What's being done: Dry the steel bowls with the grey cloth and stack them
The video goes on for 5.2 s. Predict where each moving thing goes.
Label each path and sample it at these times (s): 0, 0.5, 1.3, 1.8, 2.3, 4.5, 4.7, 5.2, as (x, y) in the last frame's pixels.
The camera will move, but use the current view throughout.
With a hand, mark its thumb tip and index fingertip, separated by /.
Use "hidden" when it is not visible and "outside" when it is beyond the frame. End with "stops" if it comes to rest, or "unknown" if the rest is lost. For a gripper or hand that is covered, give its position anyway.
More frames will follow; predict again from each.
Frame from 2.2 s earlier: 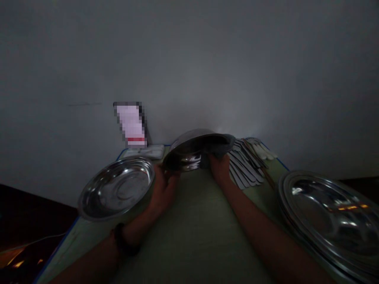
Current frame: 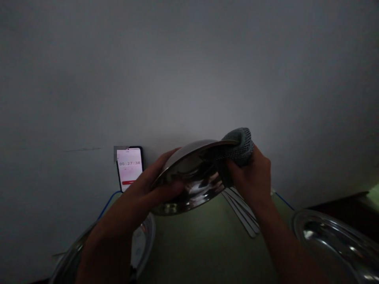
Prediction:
small steel bowl: (194, 175) (202, 183) (184, 159) (187, 176) (192, 183) (188, 187) (188, 188) (187, 162)
grey cloth: (238, 148) (231, 151) (213, 162) (222, 158) (223, 163) (223, 167) (222, 169) (211, 173)
left hand: (184, 181)/(186, 151) (192, 175)/(195, 165) (155, 149)/(167, 147) unknown
right hand: (225, 156)/(228, 150) (229, 163)/(228, 160) (209, 157)/(208, 152) (215, 158)/(216, 154) (213, 162)/(216, 153) (214, 165)/(215, 163) (215, 165)/(215, 163) (211, 166)/(209, 161)

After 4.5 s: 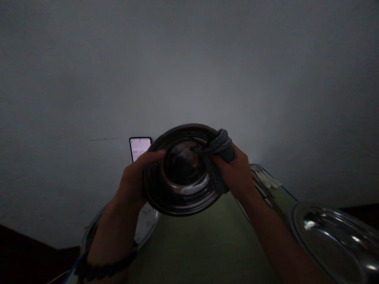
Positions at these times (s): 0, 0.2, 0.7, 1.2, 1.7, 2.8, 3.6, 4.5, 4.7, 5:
small steel bowl: (185, 169) (185, 169) (186, 149) (189, 162) (192, 182) (195, 164) (217, 179) (210, 175) (206, 176) (211, 179)
grey cloth: (219, 155) (218, 156) (210, 161) (223, 150) (217, 153) (209, 158) (202, 160) (202, 163) (200, 161) (205, 151)
left hand: (166, 151)/(168, 156) (166, 151)/(167, 157) (165, 141)/(167, 140) (172, 150)/(175, 156) (184, 160)/(192, 153) (184, 145)/(186, 140) (191, 148)/(207, 155) (191, 149)/(198, 150) (188, 148)/(196, 149) (194, 151)/(199, 149)
right hand: (211, 153)/(213, 151) (212, 153)/(213, 151) (210, 154)/(209, 151) (217, 149)/(223, 147) (209, 156)/(217, 150) (207, 165)/(200, 151) (200, 161)/(200, 151) (194, 170)/(188, 162) (189, 174)/(185, 162) (191, 174)/(197, 150)

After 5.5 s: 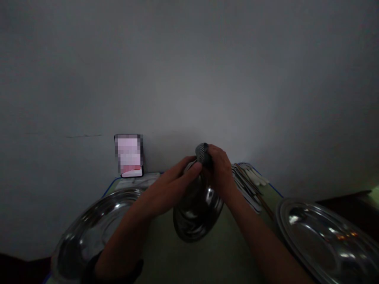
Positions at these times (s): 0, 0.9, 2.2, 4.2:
small steel bowl: (198, 202) (180, 160) (188, 150) (181, 175)
grey cloth: (204, 155) (205, 159) (200, 163) (215, 145)
left hand: (202, 164)/(207, 159) (171, 151)/(169, 140) (181, 155)/(179, 137) (147, 158)/(170, 137)
right hand: (202, 162)/(201, 152) (199, 157)/(204, 151) (196, 161)/(200, 156) (208, 151)/(211, 141)

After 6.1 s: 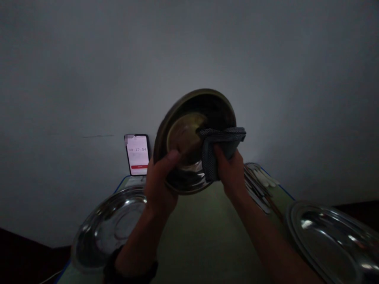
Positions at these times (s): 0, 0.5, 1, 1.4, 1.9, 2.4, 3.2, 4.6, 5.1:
small steel bowl: (194, 140) (200, 149) (192, 153) (196, 164) (194, 171) (212, 178) (191, 153) (177, 150) (195, 177)
grey cloth: (218, 148) (214, 153) (208, 145) (210, 154) (201, 173) (197, 173) (183, 172) (189, 168) (214, 141)
left hand: (177, 150)/(186, 135) (189, 145)/(185, 132) (176, 141)/(186, 138) (181, 146)/(191, 144) (187, 149)/(191, 144) (184, 147)/(205, 156) (172, 143)/(177, 137) (159, 142)/(164, 137) (173, 149)/(170, 173)
right hand: (213, 144)/(215, 145) (205, 155)/(225, 146) (204, 155)/(218, 139) (211, 155)/(210, 146) (197, 174)/(198, 166) (192, 164)/(190, 157) (179, 174)/(163, 169) (193, 179)/(186, 178) (213, 148)/(209, 153)

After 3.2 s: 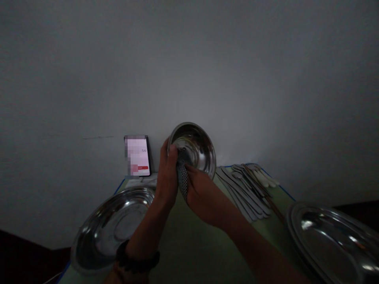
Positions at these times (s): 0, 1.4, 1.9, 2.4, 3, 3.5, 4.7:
small steel bowl: (192, 155) (178, 151) (195, 178) (187, 180) (186, 186) (186, 154) (185, 152)
grey cloth: (184, 174) (190, 170) (214, 143) (208, 141) (199, 162) (218, 167) (218, 165)
left hand: (172, 144)/(178, 139) (160, 143)/(164, 139) (174, 151)/(170, 175) (181, 150)/(181, 169) (176, 153)/(170, 177) (145, 149)/(157, 150) (155, 149)/(162, 145)
right hand: (179, 176)/(164, 170) (193, 180)/(186, 180) (214, 150)/(209, 155) (202, 154)/(193, 139) (198, 150)/(197, 160) (211, 151)/(205, 150) (215, 147)/(210, 146)

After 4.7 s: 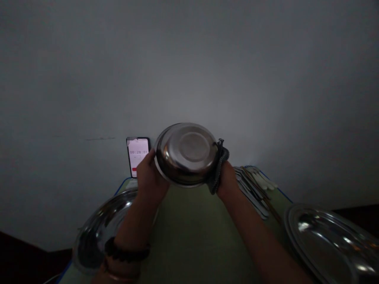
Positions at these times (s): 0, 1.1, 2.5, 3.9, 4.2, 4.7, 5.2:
small steel bowl: (187, 154) (186, 149) (179, 151) (194, 164) (196, 177) (188, 189) (190, 156)
grey cloth: (218, 166) (209, 155) (207, 145) (200, 148) (217, 150) (208, 168) (225, 154)
right hand: (216, 149)/(210, 149) (213, 156)/(215, 143) (203, 160)/(212, 138) (193, 168)/(192, 142) (225, 145)/(218, 136) (204, 153)/(211, 173) (225, 137)/(212, 147)

